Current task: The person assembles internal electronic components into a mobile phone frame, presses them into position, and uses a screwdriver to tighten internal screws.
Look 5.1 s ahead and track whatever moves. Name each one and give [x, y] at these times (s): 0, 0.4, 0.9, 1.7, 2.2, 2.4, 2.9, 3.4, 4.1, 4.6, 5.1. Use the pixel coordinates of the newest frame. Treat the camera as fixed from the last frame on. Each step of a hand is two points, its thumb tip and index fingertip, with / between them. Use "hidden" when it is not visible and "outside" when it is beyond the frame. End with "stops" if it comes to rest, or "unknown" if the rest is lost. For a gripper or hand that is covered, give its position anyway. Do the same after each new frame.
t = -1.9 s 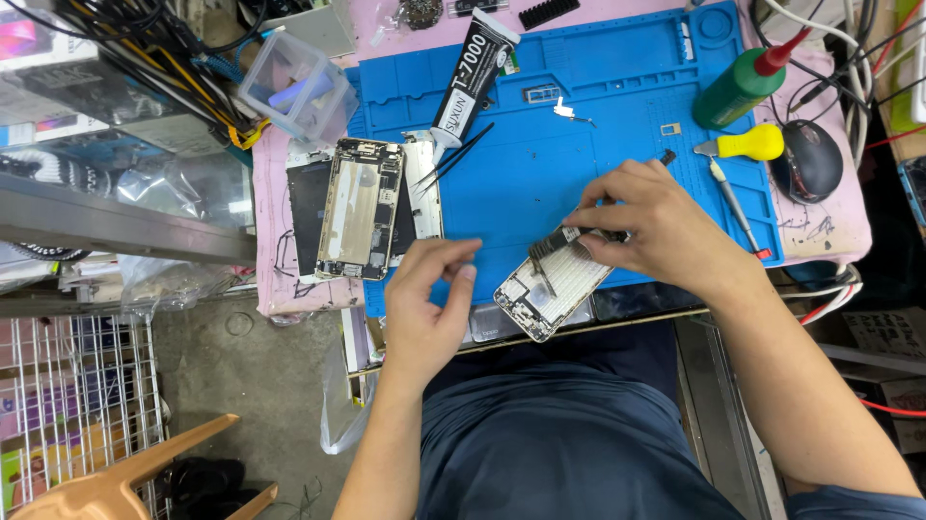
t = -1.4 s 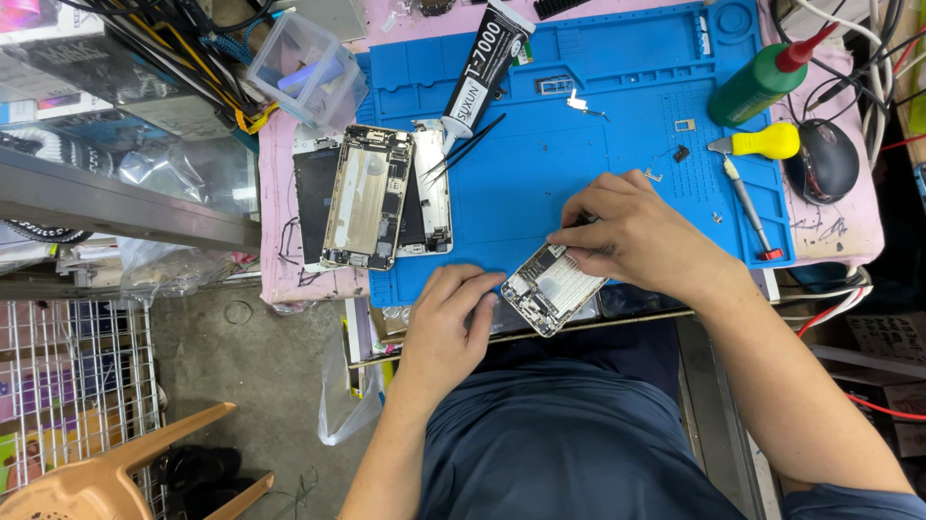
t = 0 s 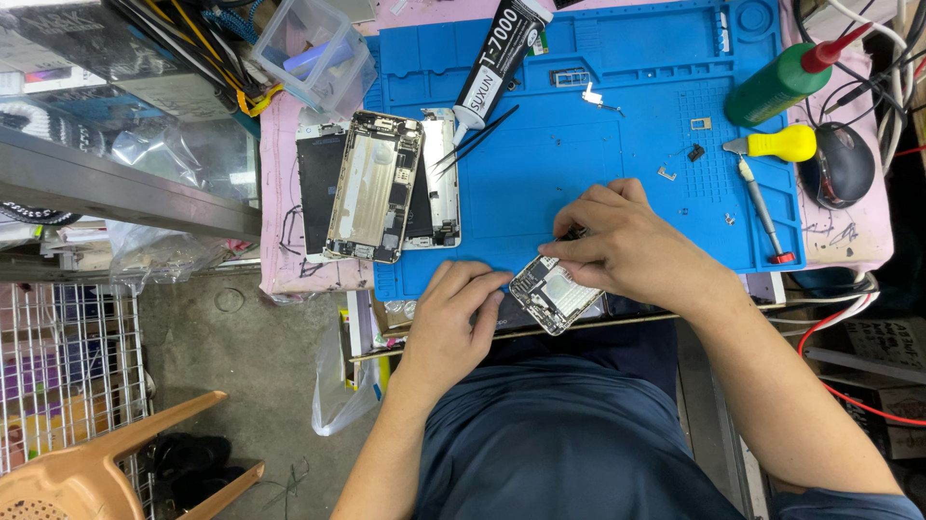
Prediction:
open silver phone frame: [573, 274] [573, 274] [573, 274] [576, 276] [577, 270] [570, 263] [566, 258] [559, 257] [560, 259] [560, 260] [579, 253]
narrow black phone logic board: [551, 259] [552, 258] [551, 248] [560, 246] [569, 232] [574, 230] [562, 232] [550, 233] [547, 235] [551, 233] [565, 222]
left hand: [499, 294]/[506, 277] [498, 295]/[507, 277] [497, 295]/[504, 279] [515, 319]/[524, 300] [504, 302]/[518, 291] [503, 293]/[512, 279] [498, 283]/[508, 269] [491, 277]/[498, 264] [490, 275]/[495, 258] [518, 276]/[511, 231] [542, 248]/[532, 229]
right hand: [564, 280]/[541, 258] [566, 278]/[543, 255] [564, 268]/[546, 244] [576, 264]/[557, 241] [586, 248]/[569, 221] [589, 247]/[576, 221] [575, 248]/[560, 227] [565, 246]/[545, 230] [565, 248]/[543, 230] [564, 248]/[547, 199] [599, 243]/[592, 186]

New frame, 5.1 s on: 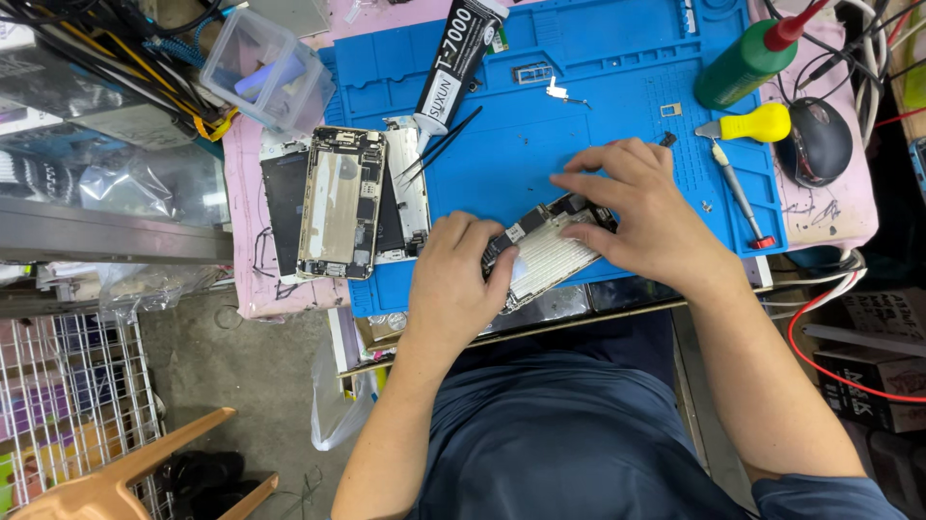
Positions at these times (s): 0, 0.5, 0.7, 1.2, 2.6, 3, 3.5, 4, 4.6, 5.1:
open silver phone frame: [553, 251] [552, 249] [551, 248] [550, 248] [549, 250] [546, 251] [537, 244] [536, 236] [538, 204] [536, 196]
narrow black phone logic board: [532, 222] [533, 224] [531, 223] [531, 224] [533, 226] [531, 227] [531, 223] [528, 215] [533, 182] [531, 175]
left hand: [511, 251]/[499, 233] [513, 257]/[504, 231] [513, 257]/[506, 231] [509, 252]/[506, 231] [513, 253]/[517, 238] [508, 257]/[513, 246] [461, 276]/[466, 254] [505, 307]/[475, 214] [506, 247]/[492, 196] [512, 230]/[501, 180]
right hand: [569, 241]/[556, 184] [566, 229]/[560, 213] [567, 227]/[562, 212] [565, 232]/[554, 214] [562, 221]/[561, 211] [582, 235]/[555, 223] [579, 262]/[535, 228] [572, 263]/[529, 227] [522, 243]/[528, 188] [525, 230]/[528, 184]

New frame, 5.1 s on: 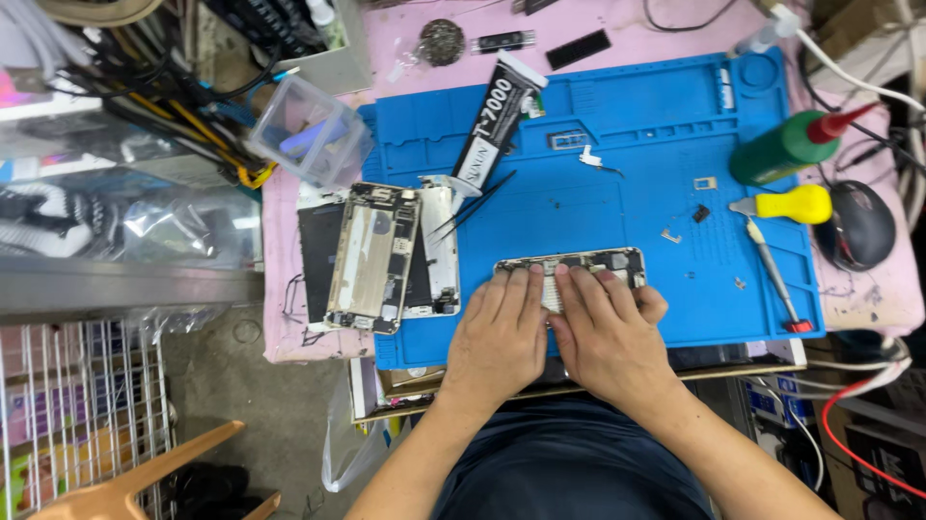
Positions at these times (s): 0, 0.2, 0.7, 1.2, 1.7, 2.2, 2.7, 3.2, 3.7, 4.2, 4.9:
left hand: [542, 316]/[535, 268] [540, 317]/[533, 266] [535, 316]/[527, 271] [535, 310]/[525, 265] [573, 333]/[560, 273] [579, 333]/[561, 275] stops
right hand: [556, 315]/[561, 272] [553, 314]/[561, 269] [555, 313]/[555, 278] [632, 262]/[624, 247] [622, 276]/[610, 255] [631, 279]/[609, 262] [638, 294]/[605, 278] [638, 283]/[608, 259] [623, 280]/[618, 268] [608, 270]/[614, 263] [605, 266]/[614, 261]

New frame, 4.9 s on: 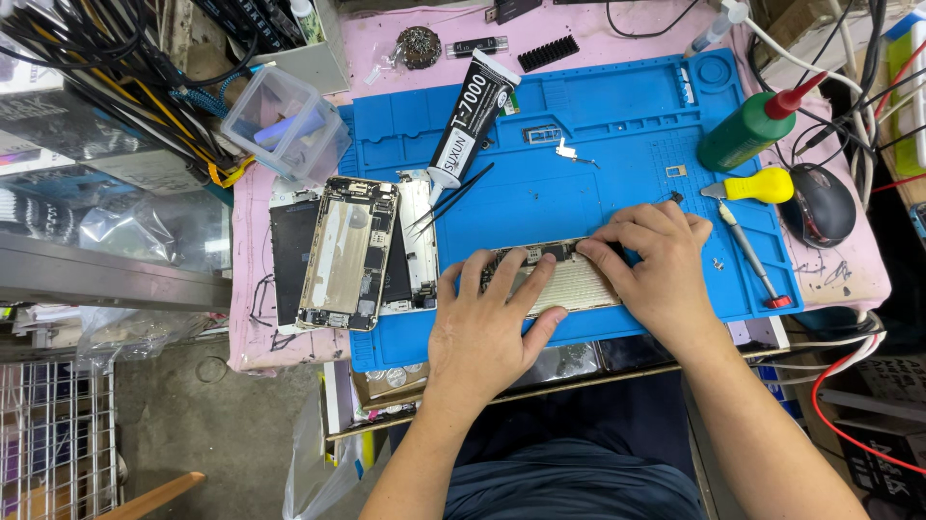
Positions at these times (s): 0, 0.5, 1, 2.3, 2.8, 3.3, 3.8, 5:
left hand: [565, 314]/[546, 260] [564, 315]/[547, 259] [563, 313]/[547, 257] [591, 297]/[580, 242] [581, 292]/[575, 248] [566, 292]/[558, 249] [578, 292]/[567, 237] [576, 308]/[546, 255]
right hand: [584, 247]/[592, 242] [606, 256]/[594, 241] [595, 264]/[591, 239] [601, 266]/[596, 252] [589, 272]/[584, 247] [586, 270]/[583, 246] [587, 269]/[583, 244] [582, 278]/[574, 246]

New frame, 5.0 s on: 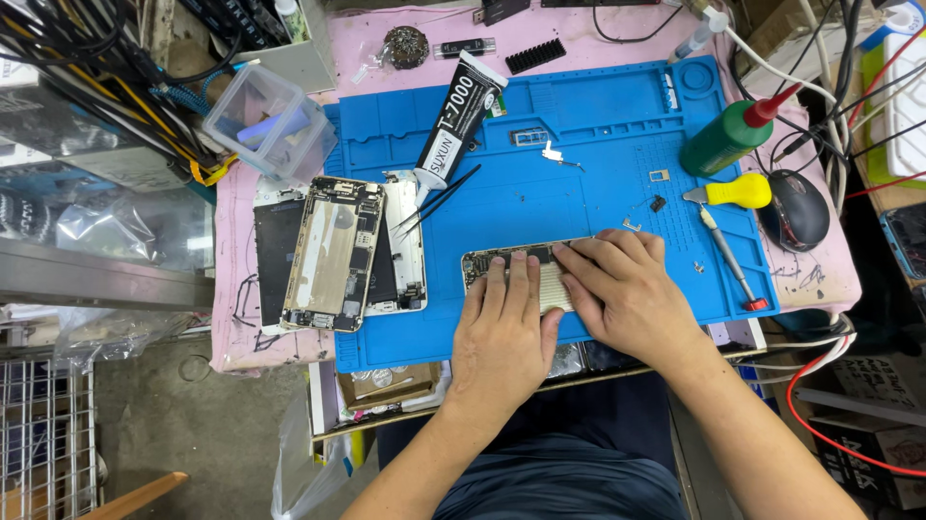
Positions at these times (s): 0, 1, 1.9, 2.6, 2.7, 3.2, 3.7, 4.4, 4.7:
narrow black phone logic board: [535, 256] [539, 257] [537, 255] [537, 261] [534, 264] [534, 262] [534, 261] [503, 268] [503, 268]
left hand: [560, 311]/[531, 259] [562, 315]/[535, 263] [563, 311]/[535, 260] [544, 326]/[527, 287] [519, 349]/[512, 320] [545, 309]/[528, 255] [556, 306]/[535, 253] [460, 362]/[458, 328] [466, 361]/[470, 316]
right hand: [566, 282]/[558, 250] [564, 284]/[561, 254] [568, 278]/[559, 251] [565, 285]/[563, 253] [568, 281]/[571, 250] [575, 264]/[567, 249] [567, 277]/[550, 250] [515, 313]/[493, 283] [510, 328]/[487, 298]

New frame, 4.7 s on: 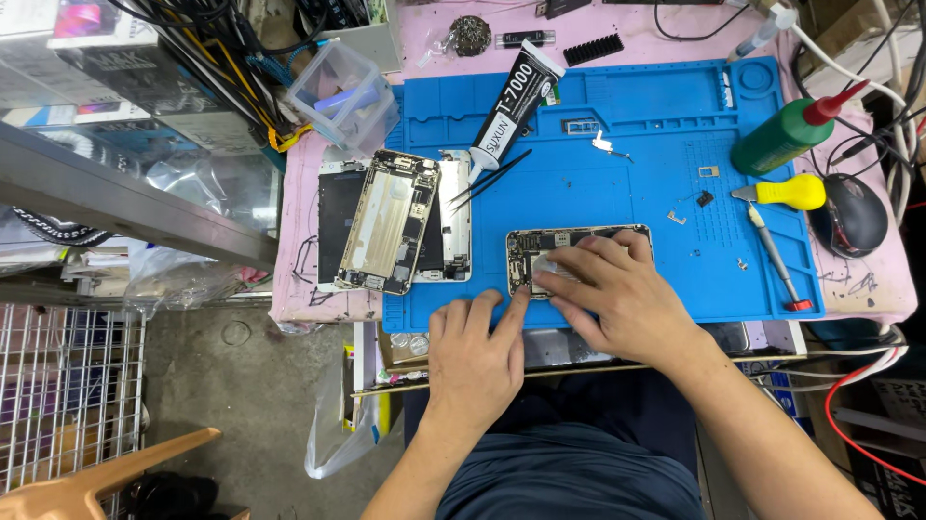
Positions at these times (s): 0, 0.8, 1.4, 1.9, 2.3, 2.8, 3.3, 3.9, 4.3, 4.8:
left hand: [513, 333]/[523, 289] [520, 327]/[520, 289] [531, 328]/[522, 291] [525, 308]/[517, 284] [528, 293]/[519, 287] stops

